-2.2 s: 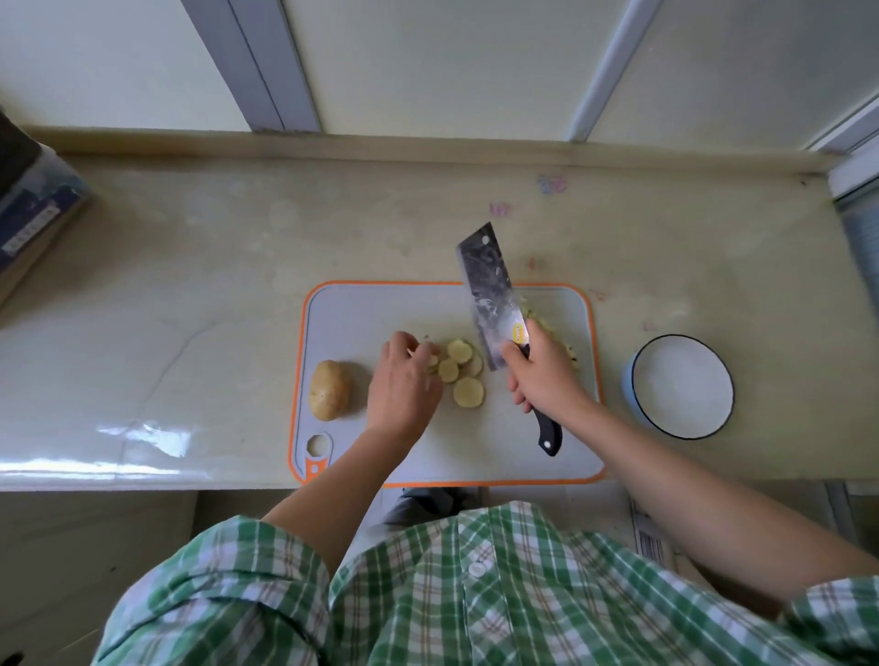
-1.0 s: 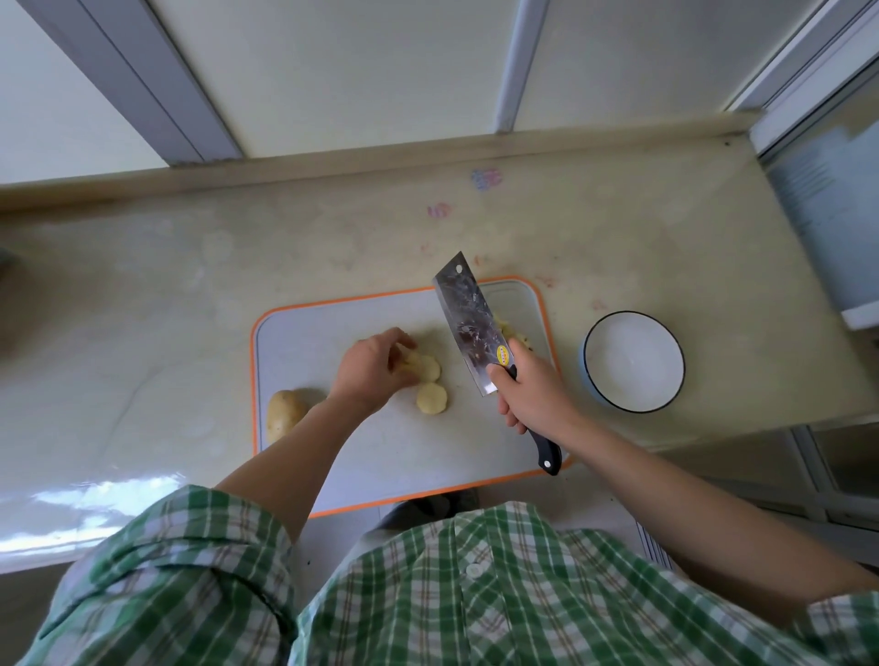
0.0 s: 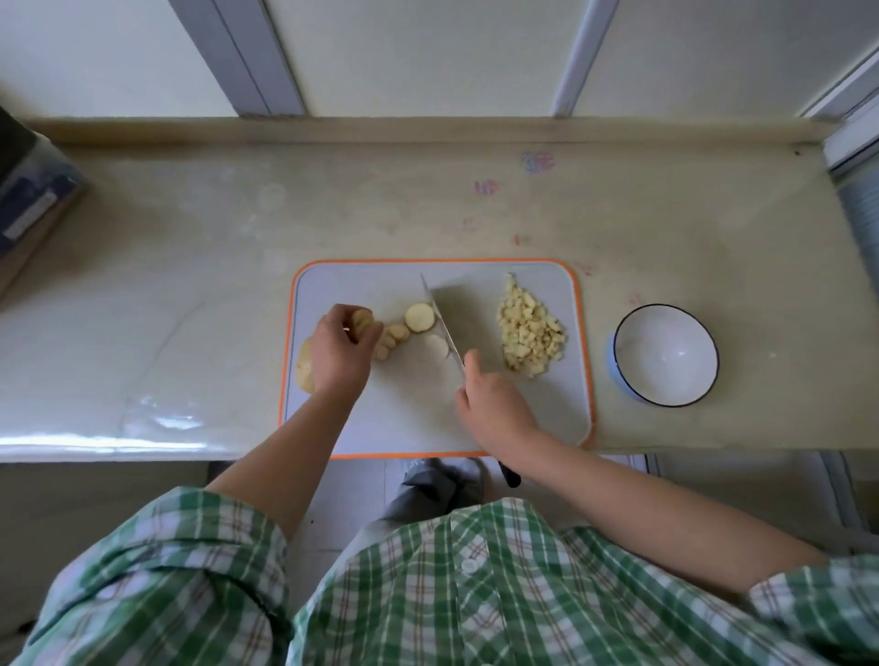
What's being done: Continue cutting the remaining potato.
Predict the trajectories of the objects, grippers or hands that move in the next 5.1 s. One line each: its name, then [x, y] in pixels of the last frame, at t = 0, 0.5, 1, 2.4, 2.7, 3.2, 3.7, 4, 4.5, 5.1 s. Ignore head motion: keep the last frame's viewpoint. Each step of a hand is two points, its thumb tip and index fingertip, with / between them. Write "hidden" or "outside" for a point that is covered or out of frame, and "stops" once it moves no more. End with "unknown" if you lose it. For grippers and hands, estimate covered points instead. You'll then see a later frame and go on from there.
cleaver with black handle: [456, 354] [410, 354] [511, 357] [484, 356] [488, 356] [488, 353] [481, 357] [476, 348] stops
stack of potato slices: [361, 323] [326, 348] [463, 358] stops
left hand: [378, 324]/[365, 316] [342, 344]/[333, 340] [464, 356]/[461, 353] [457, 361]/[450, 357] [459, 348]/[452, 353] stops
right hand: [465, 381]/[469, 356] [429, 371]/[431, 358] [523, 374]/[530, 379] [501, 381]/[510, 388] [496, 370]/[509, 380] [498, 365]/[510, 379] [492, 369]/[499, 379] [483, 363]/[494, 376] [493, 366]/[504, 379] [484, 361]/[496, 377]

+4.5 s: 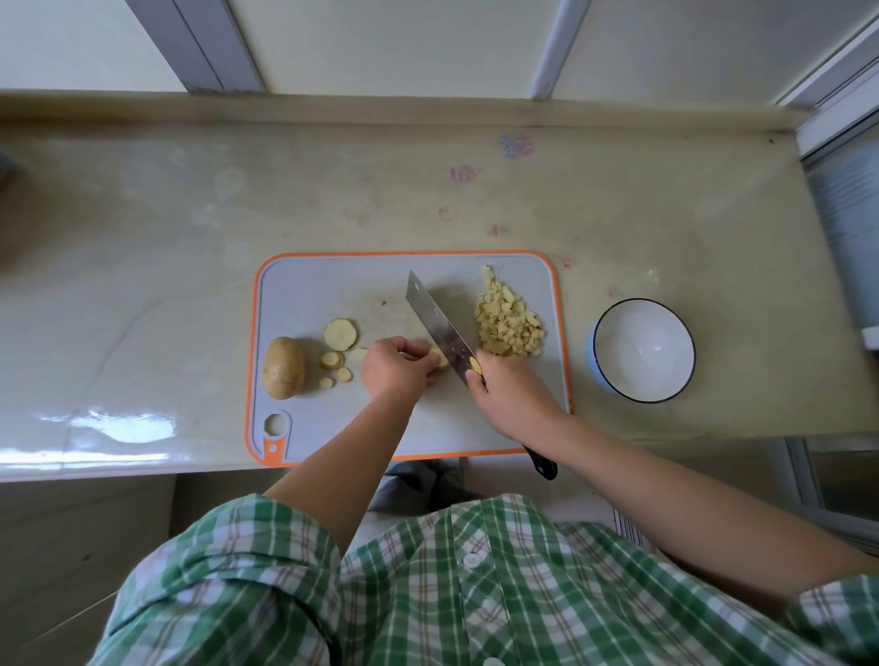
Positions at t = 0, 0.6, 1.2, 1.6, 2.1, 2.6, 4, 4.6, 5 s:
cleaver with black handle: [461, 354] [457, 348] [447, 358] [453, 351] [451, 359] [456, 339] [435, 335] [526, 299] [500, 300]
stack of potato slices: [437, 357] [435, 357] [434, 360] [434, 360] [433, 362] [432, 362] [430, 355] [458, 343] [461, 336]
left hand: [439, 353]/[429, 358] [433, 352]/[426, 358] [431, 353]/[425, 360] [428, 356]/[423, 361] [428, 356]/[425, 361] [428, 353]/[424, 359] [381, 306]/[403, 320] [452, 338]/[466, 316] [454, 338]/[457, 314]
right hand: [472, 366]/[483, 380] [462, 361]/[475, 377] [456, 370]/[463, 382] [460, 364]/[474, 380] [459, 372]/[471, 384] [461, 350]/[478, 370] [457, 364]/[445, 313] [532, 337]/[534, 345] [511, 337]/[518, 346]

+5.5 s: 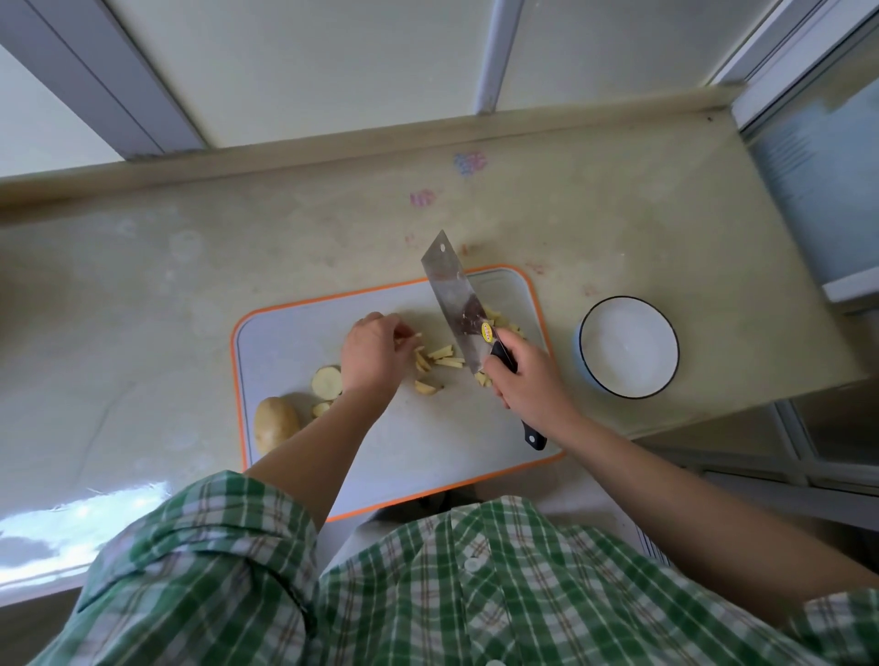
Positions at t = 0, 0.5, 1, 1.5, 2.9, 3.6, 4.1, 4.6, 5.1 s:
cleaver with black handle: [474, 323] [485, 329] [471, 324] [442, 342] [439, 347] [431, 339] [422, 342] [427, 341] [428, 327]
stack of potato slices: [433, 363] [442, 355] [428, 340] [415, 342] [409, 345] stops
left hand: [417, 335]/[406, 335] [450, 365]/[436, 338] [420, 349]/[406, 331] [421, 352]/[403, 331] [404, 358]/[393, 343] [405, 361]/[394, 341] stops
right hand: [490, 358]/[500, 367] [494, 364]/[502, 373] [488, 356]/[501, 365] [462, 375]/[472, 380] [459, 375]/[471, 382] [447, 362]/[460, 368] [440, 365]/[440, 351] [444, 364]/[446, 358] [441, 351]/[446, 350]

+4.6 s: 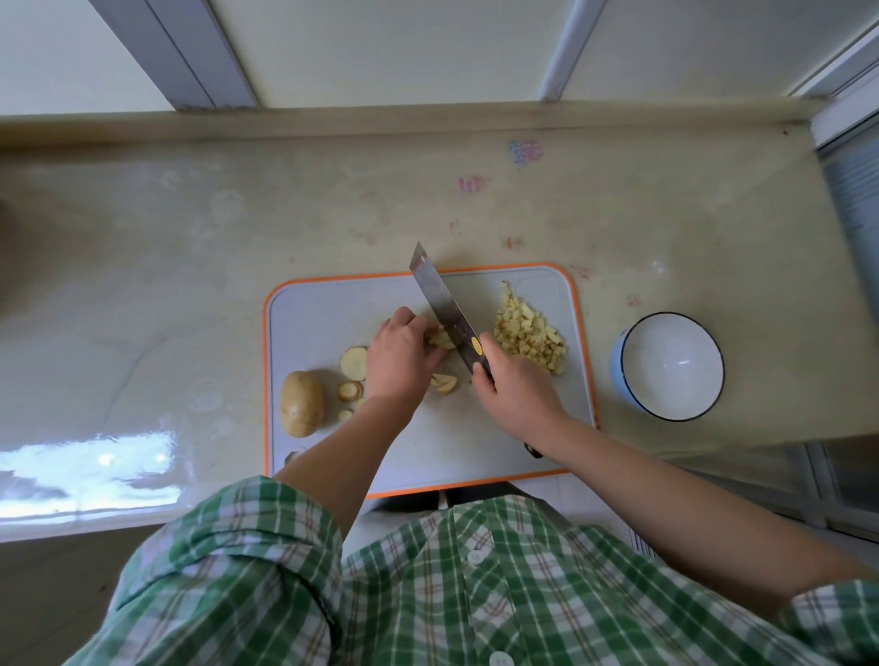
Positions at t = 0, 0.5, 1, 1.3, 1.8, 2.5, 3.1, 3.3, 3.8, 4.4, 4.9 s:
cleaver with black handle: [463, 334] [465, 320] [454, 329] [457, 324] [451, 329] [463, 318] [491, 320] [492, 319] [497, 327] [484, 350] [479, 348]
stack of potato slices: [439, 339] [440, 339] [437, 342] [438, 342] [437, 344] [440, 344] [447, 373] [457, 372] [449, 379] [442, 364] [443, 359]
left hand: [441, 347]/[430, 332] [443, 348]/[430, 332] [437, 352]/[428, 336] [438, 351]/[429, 337] [432, 353]/[424, 341] [440, 350]/[426, 333] [446, 377]/[437, 356] [460, 383]/[458, 355] [447, 348]/[441, 346] [441, 374]/[434, 364] [441, 364]/[439, 354]
right hand: [477, 360]/[480, 353] [476, 347]/[481, 346] [470, 353]/[474, 346] [468, 348]/[473, 342] [464, 352]/[471, 352] [474, 343]/[482, 344] [504, 344]/[513, 350] [502, 345]/[513, 353] [509, 355]/[524, 366] [497, 374]/[513, 385] [492, 373]/[510, 380]

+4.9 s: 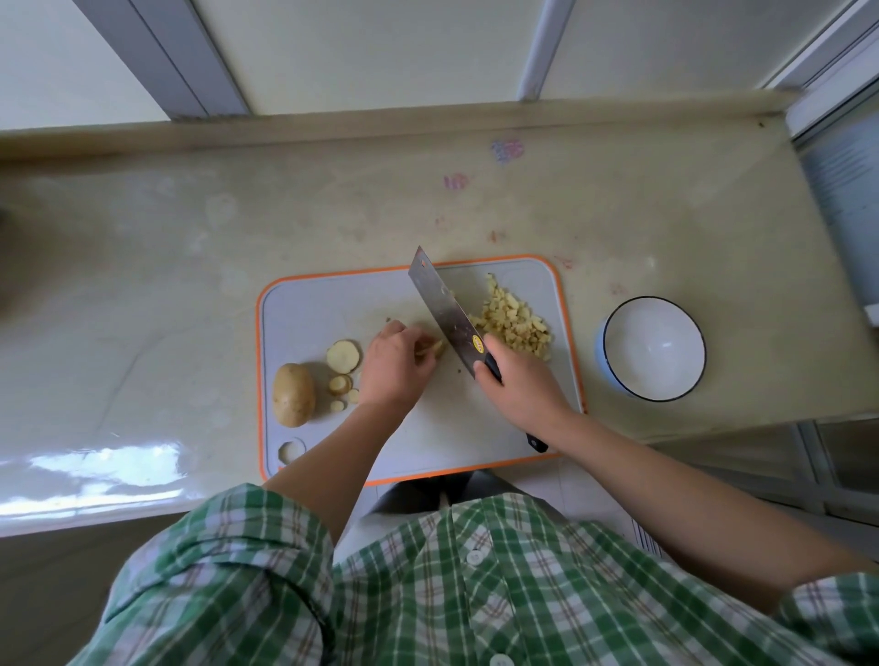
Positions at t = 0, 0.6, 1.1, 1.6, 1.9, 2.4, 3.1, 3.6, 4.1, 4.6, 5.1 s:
cleaver with black handle: [464, 335] [460, 325] [458, 324] [452, 322] [451, 328] [445, 332] [445, 327] [438, 334] [445, 321] [498, 328] [463, 341]
left hand: [429, 354]/[428, 344] [425, 344]/[420, 327] [420, 346]/[419, 345] [433, 349]/[423, 333] [434, 352]/[425, 343] [436, 351]/[427, 343] [428, 353]/[421, 346] [427, 352]/[424, 349] [417, 352]/[415, 339] [427, 330]/[423, 337] [453, 325]/[465, 340]
right hand: [478, 360]/[495, 365] [475, 350]/[494, 356] [473, 348]/[489, 353] [468, 347]/[484, 352] [465, 350]/[475, 354] [464, 355]/[463, 339] [462, 351]/[469, 351] [457, 360]/[457, 343] [459, 349]/[466, 348] [505, 350]/[512, 352] [502, 345]/[498, 295]

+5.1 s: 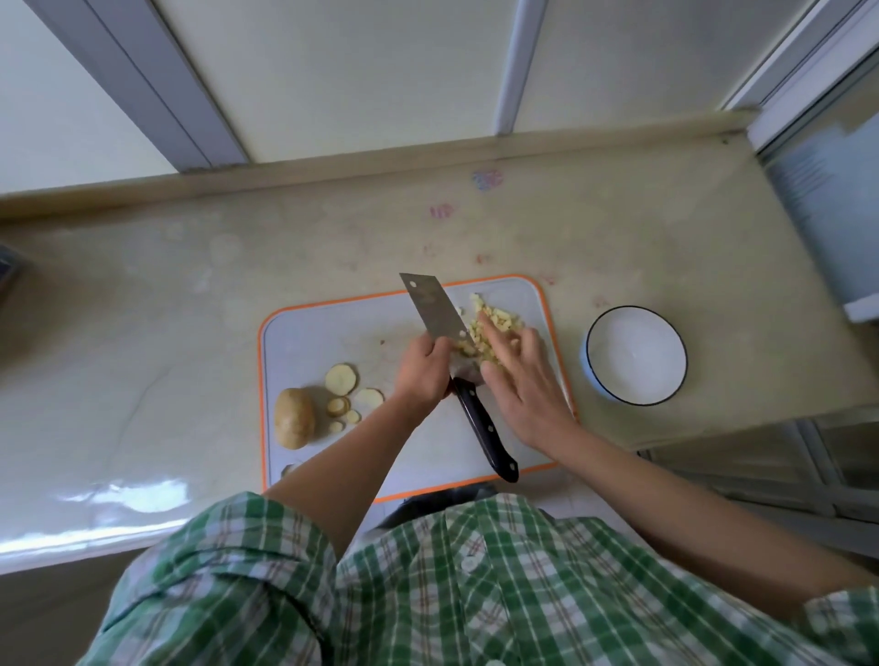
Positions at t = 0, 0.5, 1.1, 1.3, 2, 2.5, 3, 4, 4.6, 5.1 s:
cleaver with black handle: [452, 357] [448, 359] [396, 351] [373, 333] [445, 319] [452, 322] [456, 324] [449, 349] [444, 358] [442, 359]
large round potato slice: [341, 379] [341, 379] [341, 379] [346, 375] [367, 358] [411, 370] [411, 370] [422, 374] stops
thin pale potato slice: [367, 400] [367, 400] [367, 400] [367, 400] [367, 400] [368, 399] [405, 366] [419, 370] stops
left hand: [442, 343]/[454, 357] [430, 340]/[436, 354] [376, 333]/[381, 351] [362, 330]/[384, 347] [368, 355]/[363, 352] [381, 396]/[374, 374] [406, 358]/[397, 361] [407, 367]/[406, 375] [413, 367]/[408, 377] [414, 370]/[408, 380]
right hand: [486, 358]/[481, 312] [482, 356]/[473, 322] [414, 381]/[423, 329] [404, 382]/[389, 337] [467, 350]/[471, 358] [468, 349]/[477, 359] [474, 351]/[479, 360] [466, 374]/[477, 379] [458, 371]/[466, 373] [455, 371]/[461, 372]

